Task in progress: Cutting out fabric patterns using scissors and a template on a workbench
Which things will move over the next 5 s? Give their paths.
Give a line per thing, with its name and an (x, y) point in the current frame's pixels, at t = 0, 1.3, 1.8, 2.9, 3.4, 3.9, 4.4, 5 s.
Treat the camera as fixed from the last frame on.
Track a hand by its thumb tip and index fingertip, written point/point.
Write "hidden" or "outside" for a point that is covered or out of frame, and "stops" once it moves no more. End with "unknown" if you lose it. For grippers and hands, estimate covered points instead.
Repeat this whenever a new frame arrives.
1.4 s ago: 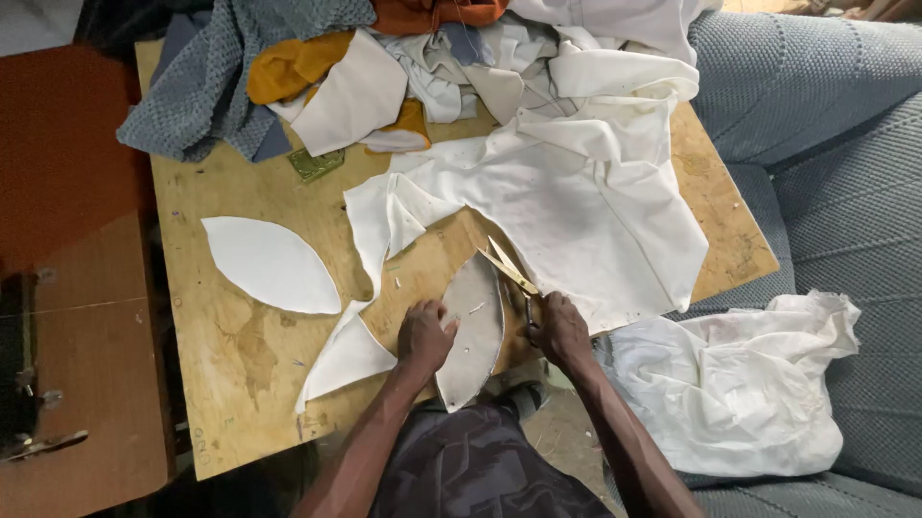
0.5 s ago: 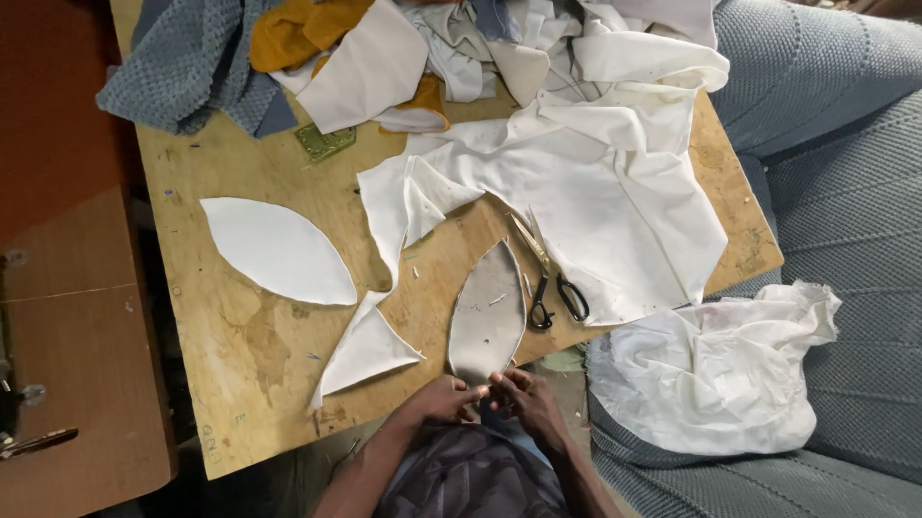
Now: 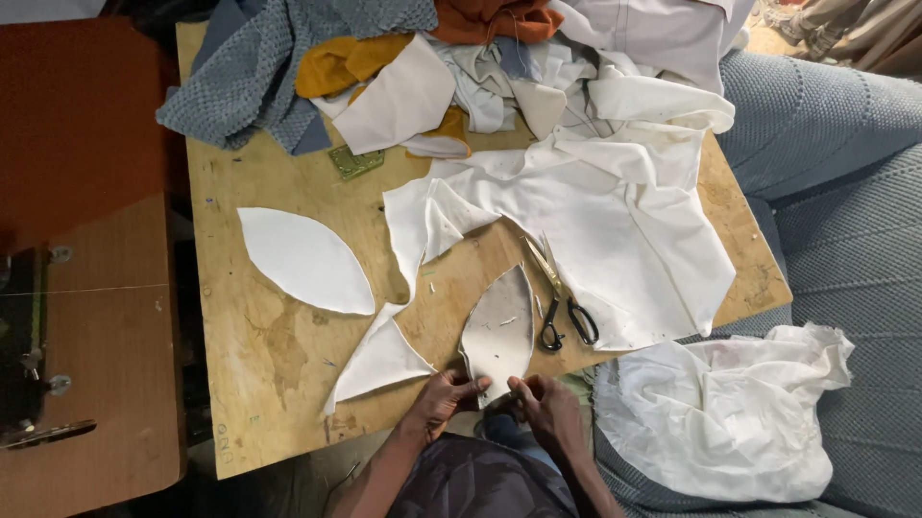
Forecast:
gold scissors with black handles: (559, 291) (559, 291) (559, 291) (559, 291) (559, 291) (559, 291) (549, 289) (470, 290)
grey leaf-shaped template: (498, 334) (477, 309) (478, 315) (484, 339) stops
white leaf-shaped fabric cutout: hidden (255, 138) (313, 249) (300, 258) stops
left hand: (490, 381)/(493, 373) (217, 187)/(220, 216) (328, 293)/(327, 314) (396, 332)/(370, 329) (359, 320)/(342, 300) (569, 324)/(551, 309) (561, 316)/(543, 305) (505, 308)/(483, 309)
right hand: (512, 380)/(521, 393) (502, 352)/(504, 350) (492, 368)/(496, 367) (488, 387)/(489, 390) (576, 348)/(576, 349) (599, 320)/(611, 297) (600, 327)/(606, 321) (530, 360)/(535, 352)

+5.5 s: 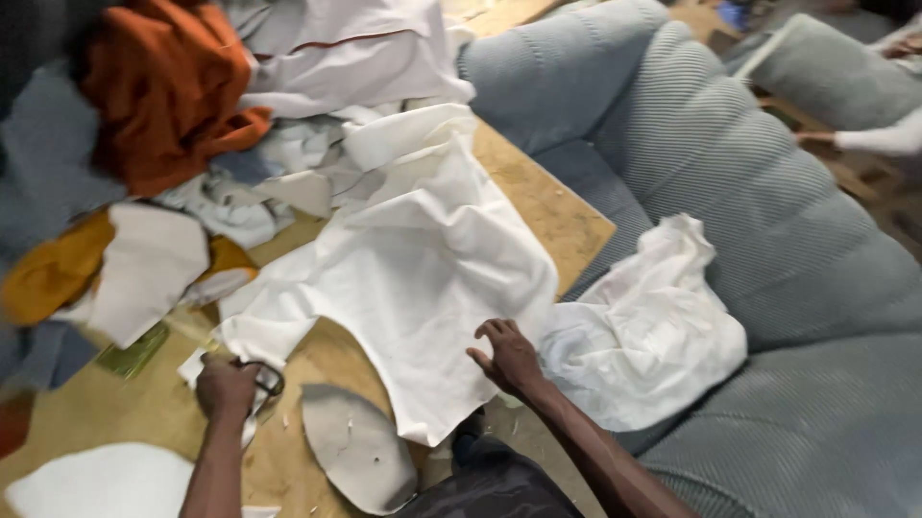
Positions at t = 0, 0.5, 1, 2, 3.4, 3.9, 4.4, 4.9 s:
gold scissors with black handles: (230, 363) (138, 346) (216, 395) (416, 360) (397, 338) (329, 271) (322, 262) (438, 376)
large white fabric sheet: (425, 281) (416, 287) (416, 292) (423, 271) (436, 253) (443, 252) (435, 249) (428, 250)
left hand: (261, 363)/(222, 357) (164, 370)/(152, 366) (253, 413)/(220, 409) (414, 385)/(405, 363) (418, 364)/(406, 358) (339, 288)/(304, 255) (333, 282)/(326, 280) (452, 412)/(435, 385)
right hand: (470, 348)/(476, 337) (409, 414)/(417, 370) (382, 448)/(372, 409) (493, 320)/(490, 321) (527, 233)/(565, 214) (523, 229)/(543, 224) (505, 247)/(516, 211) (453, 250)/(439, 229)

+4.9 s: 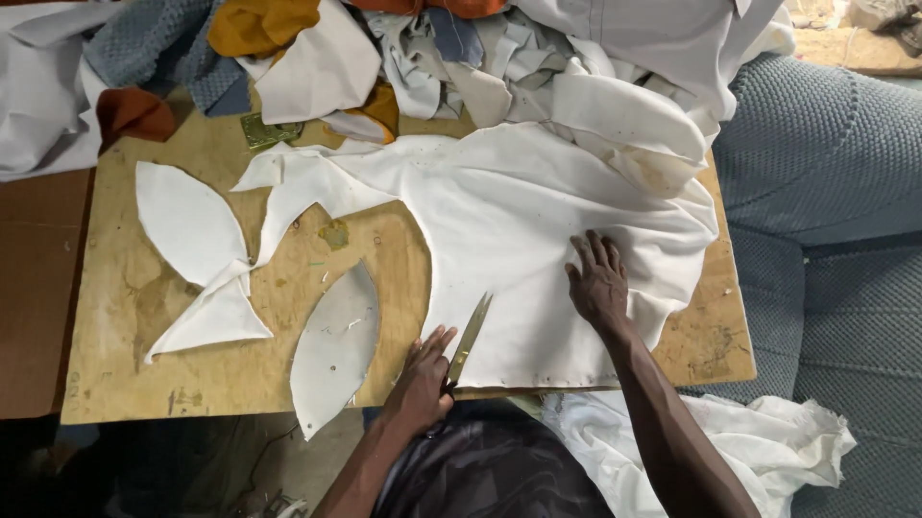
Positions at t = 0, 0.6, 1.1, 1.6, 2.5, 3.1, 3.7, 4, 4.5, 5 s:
gold scissors with black handles: (460, 360) (462, 376) (424, 369) (510, 376) (532, 338) stops
grey leaf-shaped template: (334, 348) (334, 348) (334, 348) (334, 348) (329, 344) (341, 408) (443, 305) (439, 312) (443, 310) (452, 312)
left hand: (445, 397)/(451, 363) (447, 420)/(444, 397) (426, 402)/(416, 394) (375, 380)/(375, 369) (327, 409)/(312, 427) (346, 381)/(372, 392) (434, 285)/(424, 265) (407, 345)/(405, 331) (424, 329)/(424, 325) (428, 332)/(435, 322)
right hand: (569, 265)/(574, 236) (519, 367)/(524, 333) (462, 382)/(459, 367) (495, 368)/(507, 365) (381, 419)/(392, 411) (348, 433)/(359, 427) (453, 365)/(478, 359) (452, 401)/(459, 397) (464, 343)/(478, 345) (467, 355)/(479, 356)

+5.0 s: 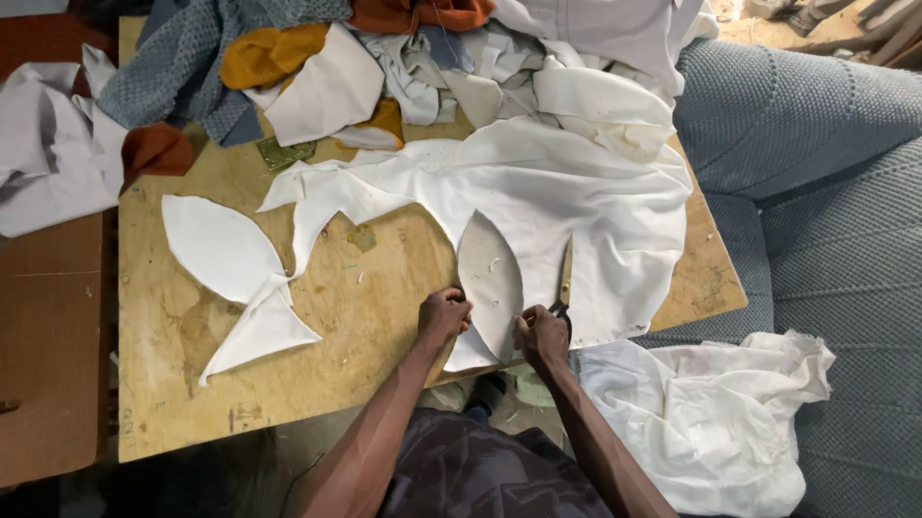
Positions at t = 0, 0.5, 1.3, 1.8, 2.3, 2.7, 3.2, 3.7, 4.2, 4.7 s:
left hand: (469, 308)/(471, 300) (467, 303)/(467, 286) (495, 350)/(489, 307) (521, 344)/(511, 298) (486, 355)/(473, 310) (479, 359)/(471, 325) (471, 284)/(460, 284) (462, 262)/(457, 264) (466, 258)/(460, 259) (483, 273)/(472, 266)
right hand: (509, 321)/(518, 322) (514, 318)/(527, 317) (538, 326)/(547, 321) (535, 342)/(544, 334) (528, 310)/(536, 309) (525, 300)/(530, 307) stops

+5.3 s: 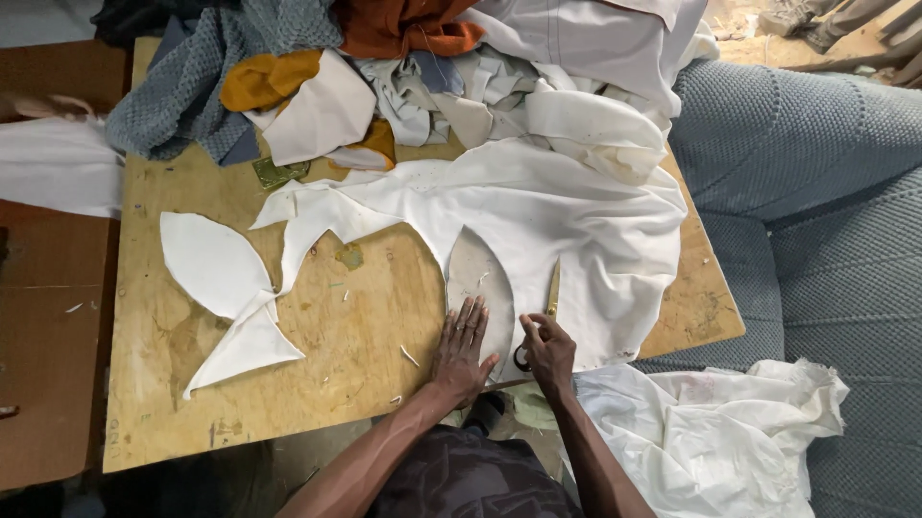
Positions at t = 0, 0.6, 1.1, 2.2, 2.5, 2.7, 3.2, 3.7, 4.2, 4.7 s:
gold scissors with black handles: (550, 311) (552, 321) (551, 331) (489, 455) (472, 456) (468, 450) (466, 438) (469, 439) (478, 438) (484, 429)
left hand: (503, 353)/(486, 307) (512, 341)/(501, 295) (500, 372)/(512, 326) (510, 373)/(520, 324) (503, 370)/(516, 323) stops
right hand: (521, 315)/(522, 321) (533, 350)/(549, 348) (540, 352)/(540, 350) (473, 470)/(462, 503) (457, 474)/(446, 474) (448, 460)/(443, 492) (438, 447)/(440, 482) (438, 447)/(447, 489) (461, 476)/(463, 477) (450, 447)/(467, 479)

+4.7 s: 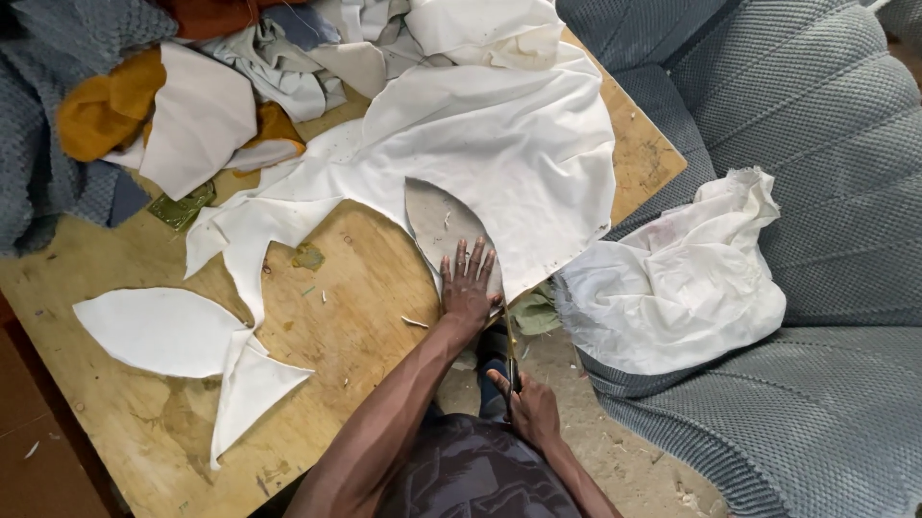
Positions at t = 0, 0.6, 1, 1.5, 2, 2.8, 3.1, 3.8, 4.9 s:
gold scissors with black handles: (511, 348) (509, 334) (505, 327) (506, 319) (504, 305) (506, 298) (503, 292) (503, 293) (509, 264)
left hand: (503, 295)/(495, 245) (498, 297)/(490, 247) (498, 299)/(489, 250) (494, 301)/(486, 251) (492, 302)/(484, 246) (489, 303)/(481, 253) (486, 303)/(478, 254) (474, 241)/(457, 213) (471, 227)/(451, 200)
right hand: (490, 378)/(517, 396) (489, 366)/(518, 373) (503, 364)/(515, 369) (507, 347)/(517, 338) (513, 337)/(518, 333) (515, 328)/(523, 322) (511, 321)/(518, 311) (519, 313)/(521, 311) (506, 290)/(534, 316)

